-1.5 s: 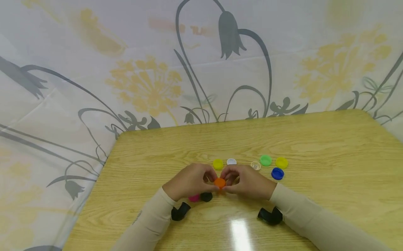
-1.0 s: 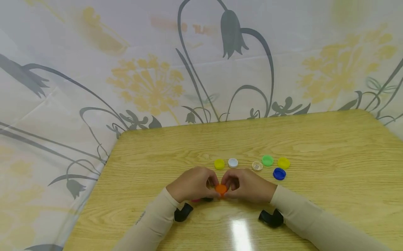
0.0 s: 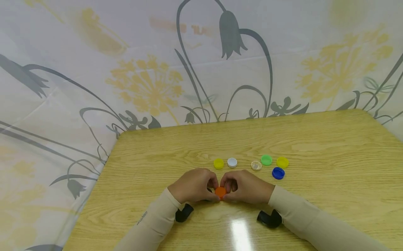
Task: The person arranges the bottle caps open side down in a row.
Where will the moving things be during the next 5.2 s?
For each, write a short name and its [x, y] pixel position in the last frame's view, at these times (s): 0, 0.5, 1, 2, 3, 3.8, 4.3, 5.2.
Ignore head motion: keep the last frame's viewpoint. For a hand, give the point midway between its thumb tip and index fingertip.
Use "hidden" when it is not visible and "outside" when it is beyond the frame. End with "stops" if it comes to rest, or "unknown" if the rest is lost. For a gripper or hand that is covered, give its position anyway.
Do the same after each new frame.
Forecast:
yellow bottle cap: [219, 163] [219, 163] [219, 163] [219, 163] [219, 163] [219, 164] [218, 159] [216, 153]
left hand: [220, 195] [219, 196] [219, 196] [217, 166] [217, 164] [218, 165] [217, 158] [215, 151]
right hand: [223, 193] [224, 194] [224, 194] [225, 171] [223, 163] [224, 165] [222, 160] [220, 153]

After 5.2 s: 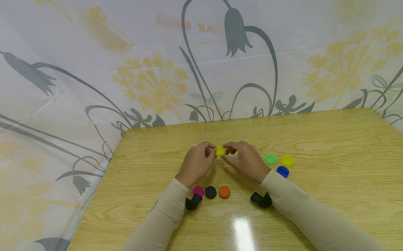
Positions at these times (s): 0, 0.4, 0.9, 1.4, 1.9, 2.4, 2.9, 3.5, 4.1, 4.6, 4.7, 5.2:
yellow bottle cap: [220, 151] [220, 150] [221, 147] [221, 147] [223, 150] [223, 149] [226, 149] [234, 159] [240, 175] [239, 182] [238, 183] [238, 187]
left hand: [219, 150] [219, 149] [220, 146] [221, 145] [223, 152] [224, 152] [226, 149] [232, 159] [239, 174] [238, 183] [237, 184] [236, 188]
right hand: [224, 152] [223, 151] [224, 148] [226, 143] [225, 146] [227, 146] [229, 147] [235, 159] [241, 176] [240, 183] [240, 185] [240, 188]

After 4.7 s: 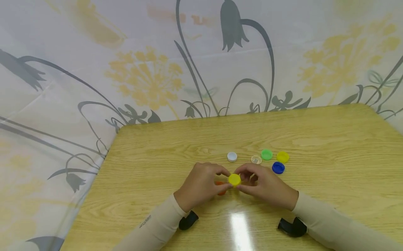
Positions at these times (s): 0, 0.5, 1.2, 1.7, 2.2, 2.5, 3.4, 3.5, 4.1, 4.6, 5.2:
left hand: [233, 181] [232, 185] [233, 186] [232, 187] [232, 186] [232, 186] [229, 167] [230, 165] [231, 157] [232, 161] [232, 162]
right hand: [236, 181] [236, 185] [236, 187] [237, 187] [237, 187] [237, 186] [237, 163] [237, 161] [235, 155] stops

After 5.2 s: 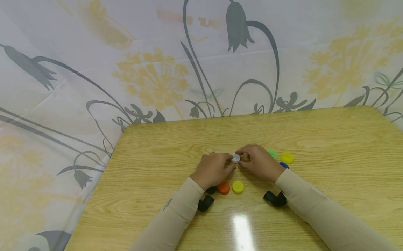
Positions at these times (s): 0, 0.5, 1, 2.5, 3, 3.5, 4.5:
white bottle cap with blue logo: [236, 158] [235, 158] [237, 159] [234, 148] [233, 146] [234, 146] [237, 148]
left hand: [236, 162] [236, 162] [238, 162] [234, 146] [233, 144] [235, 147] [237, 150]
right hand: [238, 158] [238, 158] [238, 159] [236, 150] [236, 148] [237, 143] [238, 147]

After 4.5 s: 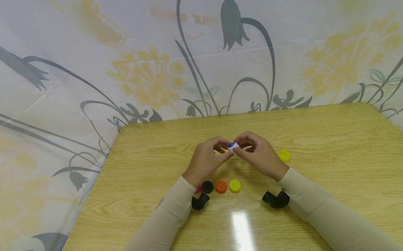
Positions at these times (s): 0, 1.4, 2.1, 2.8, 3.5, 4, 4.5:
white bottle cap with blue logo: [233, 146] [244, 159] [249, 174] [248, 181] [248, 185] stops
left hand: [234, 149] [247, 161] [251, 175] [250, 183] [249, 186] [249, 186] [249, 172]
right hand: [234, 145] [247, 159] [250, 174] [249, 182] [251, 187] [251, 187] [255, 168]

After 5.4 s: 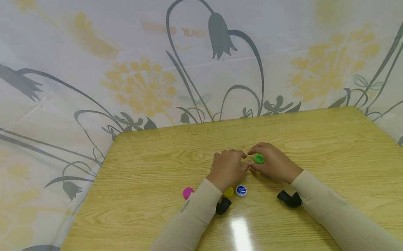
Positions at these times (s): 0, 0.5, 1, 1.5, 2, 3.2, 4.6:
beige patterned bottle cap: [249, 162] [249, 163] [249, 163] [248, 157] [248, 153] stops
left hand: [250, 161] [248, 164] [248, 165] [247, 157] [244, 152] [248, 149] [248, 151]
right hand: [251, 160] [251, 164] [251, 164] [250, 158] [248, 154] stops

